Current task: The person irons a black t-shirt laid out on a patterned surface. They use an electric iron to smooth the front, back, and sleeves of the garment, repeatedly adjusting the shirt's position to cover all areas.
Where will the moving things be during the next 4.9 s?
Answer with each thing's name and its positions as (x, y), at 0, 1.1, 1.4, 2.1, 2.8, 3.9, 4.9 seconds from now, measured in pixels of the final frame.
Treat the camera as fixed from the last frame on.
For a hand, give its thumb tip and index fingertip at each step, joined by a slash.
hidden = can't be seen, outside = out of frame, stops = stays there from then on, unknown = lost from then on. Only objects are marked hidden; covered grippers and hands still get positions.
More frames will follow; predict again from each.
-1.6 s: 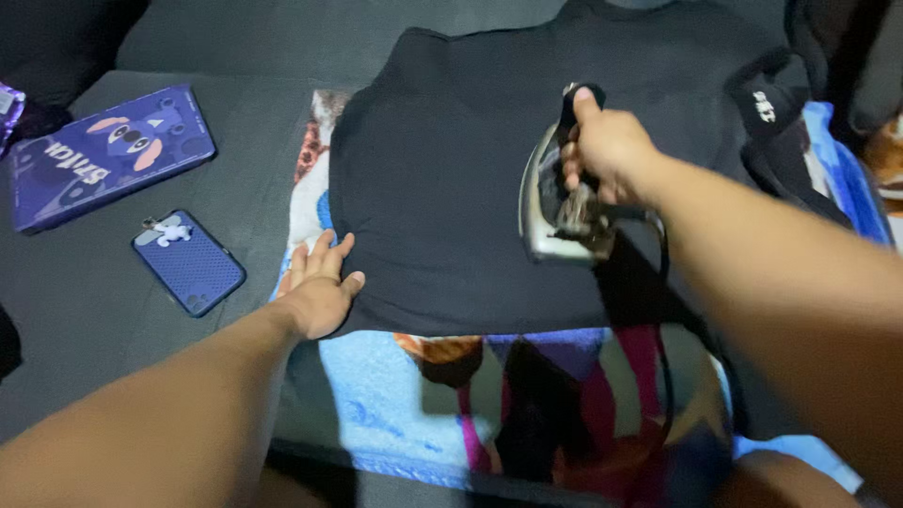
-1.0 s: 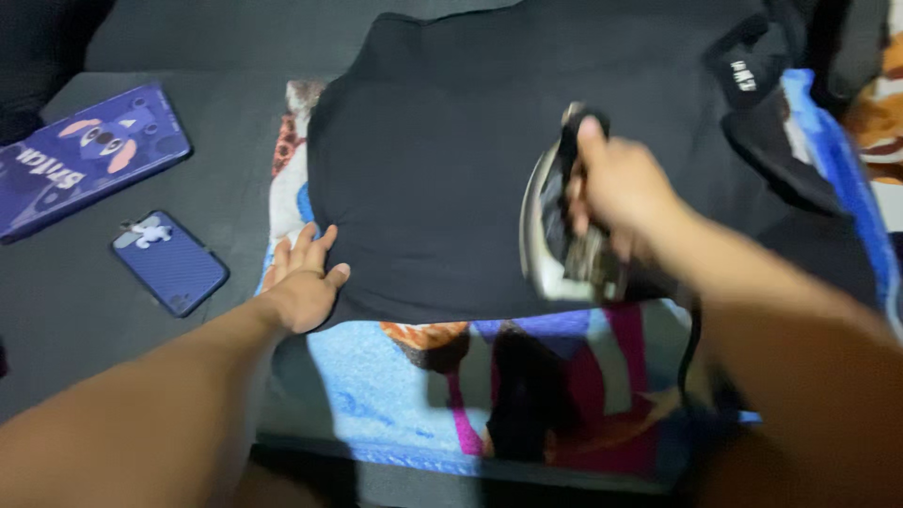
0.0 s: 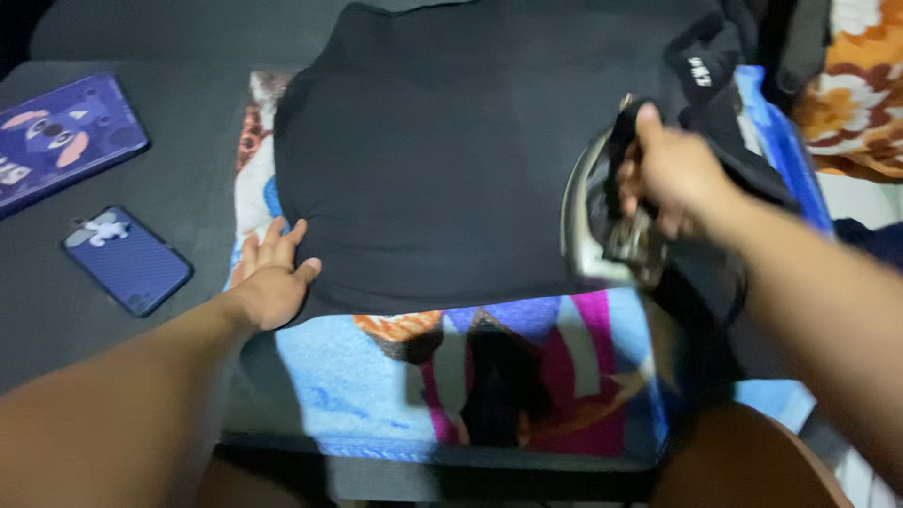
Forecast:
silver and black electric iron: (611, 205) (509, 156) (509, 177) (471, 150) (482, 299) (482, 158) (592, 181)
left hand: (314, 264)/(299, 224) (322, 266)/(306, 225) (320, 264)/(304, 224) (325, 266)/(310, 225) (319, 260)/(304, 220) (499, 61)/(483, 127) (625, 75)/(606, 129)
right hand: (644, 103)/(622, 156) (516, 47)/(512, 94) (517, 76)/(512, 125) (468, 42)/(468, 91) (484, 218)/(485, 266) (707, 307)/(791, 276) (700, 302)/(786, 269)

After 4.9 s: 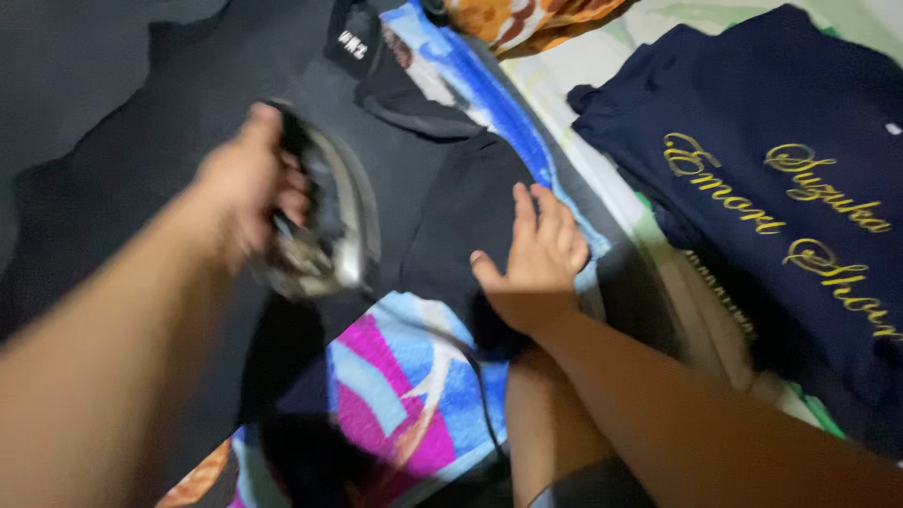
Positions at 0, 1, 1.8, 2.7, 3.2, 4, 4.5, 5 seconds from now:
silver and black electric iron: (319, 209) (441, 135) (501, 242) (256, 351) (149, 350) outside outside outside
black t-shirt: (247, 212) (247, 212) (247, 212) (247, 212) (247, 212) (247, 212) (268, 218) (27, 60)
left hand: (262, 104)/(291, 158) (429, 17)/(438, 88) (550, 179)/(500, 203) (208, 269)/(224, 320) (75, 262)/(99, 317) outside (115, 459)/(119, 448) outside
right hand: (477, 258)/(523, 186) (483, 263)/(527, 193) (586, 230)/(609, 221) (575, 232)/(607, 200) (570, 238)/(608, 195) (533, 183)/(582, 156) (535, 134)/(548, 122) outside

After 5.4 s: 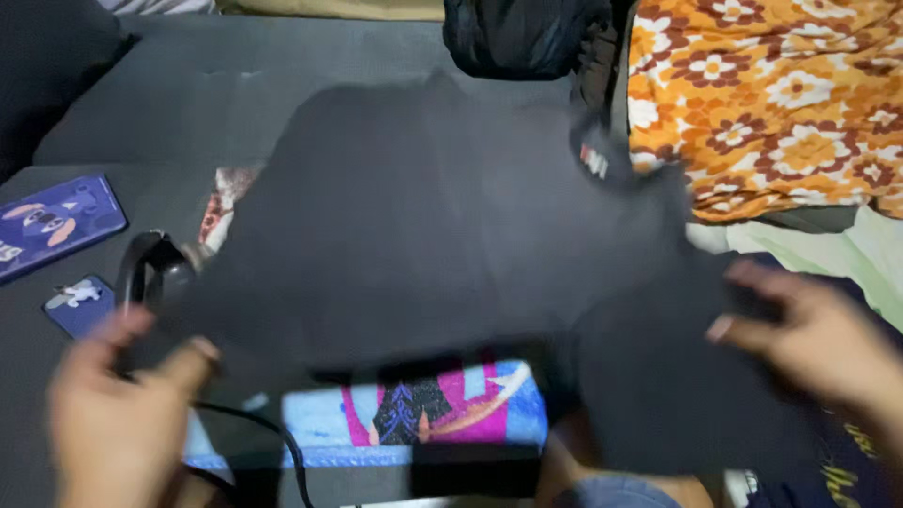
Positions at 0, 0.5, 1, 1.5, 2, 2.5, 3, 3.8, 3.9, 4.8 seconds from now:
silver and black electric iron: (155, 275) (155, 275) (155, 275) (155, 275) (155, 275) (111, 324) outside (257, 291) (333, 283) (371, 230)
black t-shirt: (451, 240) (438, 292) (435, 287) (417, 291) (442, 280) stops
left hand: (198, 354)/(147, 330) (260, 385)/(217, 351) (276, 192)/(276, 169) (262, 166)/(247, 166) (218, 203)/(173, 171) (96, 279)/(72, 300) outside (274, 255)/(266, 300) (338, 236)/(330, 280) (360, 169)/(348, 212)
right hand: (711, 331)/(725, 276) (579, 295)/(601, 253) (505, 218)/(517, 193) (440, 148)/(446, 145) (463, 220)/(481, 168) (496, 305)/(516, 258) (235, 432)/(255, 391) (456, 281)/(477, 238) (467, 279)/(489, 232) (442, 293)/(471, 243)

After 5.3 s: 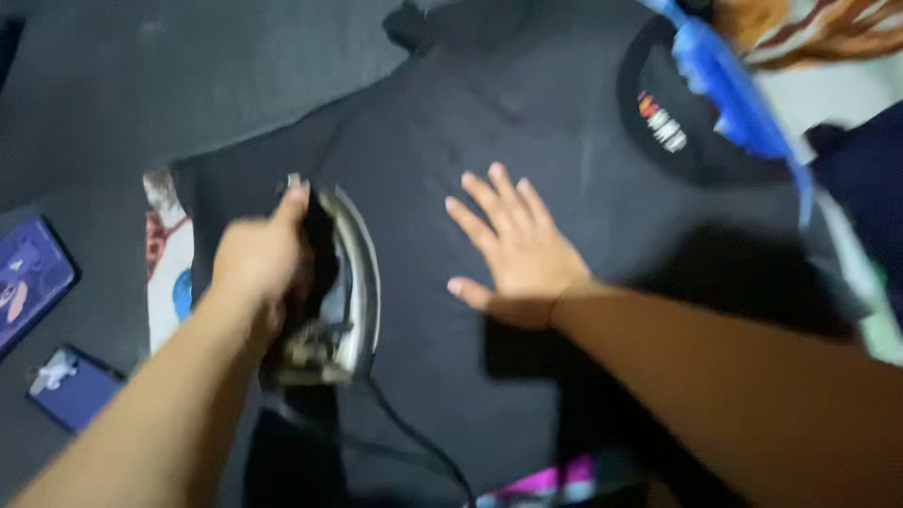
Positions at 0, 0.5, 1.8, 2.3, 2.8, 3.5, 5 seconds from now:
silver and black electric iron: (326, 285) (300, 194) (247, 367) (232, 179) (227, 376) (203, 203) (355, 368)
left hand: (296, 176)/(296, 237) (275, 98)/(267, 141) (192, 282)/(196, 335) (218, 96)/(210, 147) (161, 286)/(174, 326) (202, 108)/(209, 138) (324, 274)/(330, 331)

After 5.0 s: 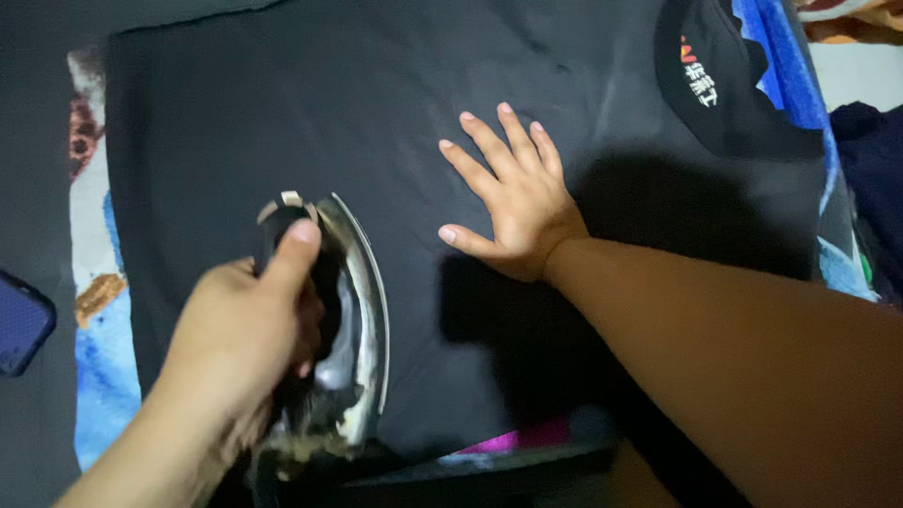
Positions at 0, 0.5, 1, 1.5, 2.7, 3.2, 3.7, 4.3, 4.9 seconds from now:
silver and black electric iron: (327, 325) (301, 93) (347, 228) (356, 239) (438, 50) (516, 269) (486, 41) (569, 202) (575, 135)
left hand: (298, 219)/(301, 284) outside/(271, 24) (261, 110)/(278, 185) (192, 266)/(142, 227) (193, 269)/(132, 232) (196, 267)/(136, 231) (199, 268)/(139, 230) (197, 266)/(136, 227) (195, 262)/(138, 225)
right hand: (443, 235)/(447, 145) (454, 216)/(448, 147) (457, 217)/(446, 144) (442, 177)/(445, 139) outside (492, 170)/(493, 228) outside (578, 89)/(578, 163) (577, 8)/(573, 85)

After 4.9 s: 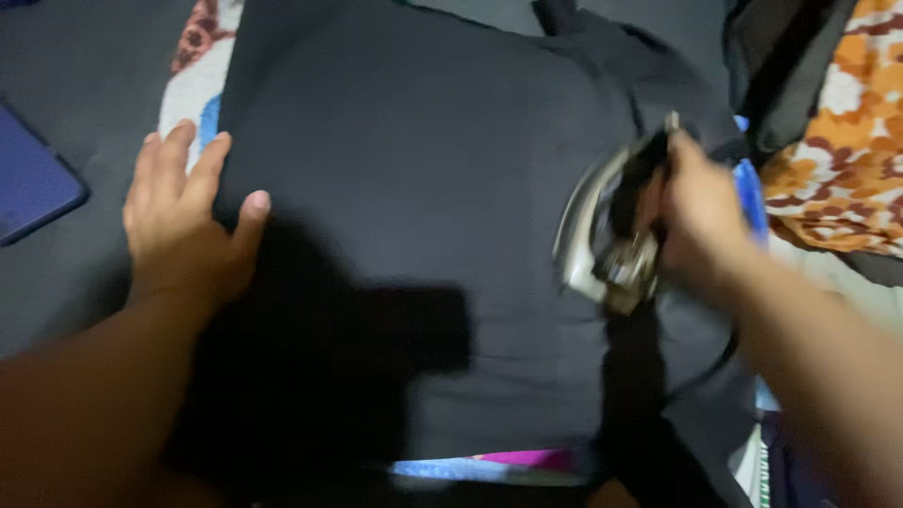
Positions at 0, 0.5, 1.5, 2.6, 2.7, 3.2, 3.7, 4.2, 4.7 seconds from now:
silver and black electric iron: (618, 223) (653, 180) (710, 198) (609, 202) (599, 232) (585, 151) (550, 236) (533, 127) (509, 244)
right hand: (677, 141)/(654, 190) (684, 160)/(691, 148) (756, 120)/(733, 157) (661, 109)/(649, 148) (657, 151)/(640, 197) (633, 61)/(622, 101) (597, 145)/(586, 188) (562, 18)/(558, 58) (540, 145)/(530, 193)

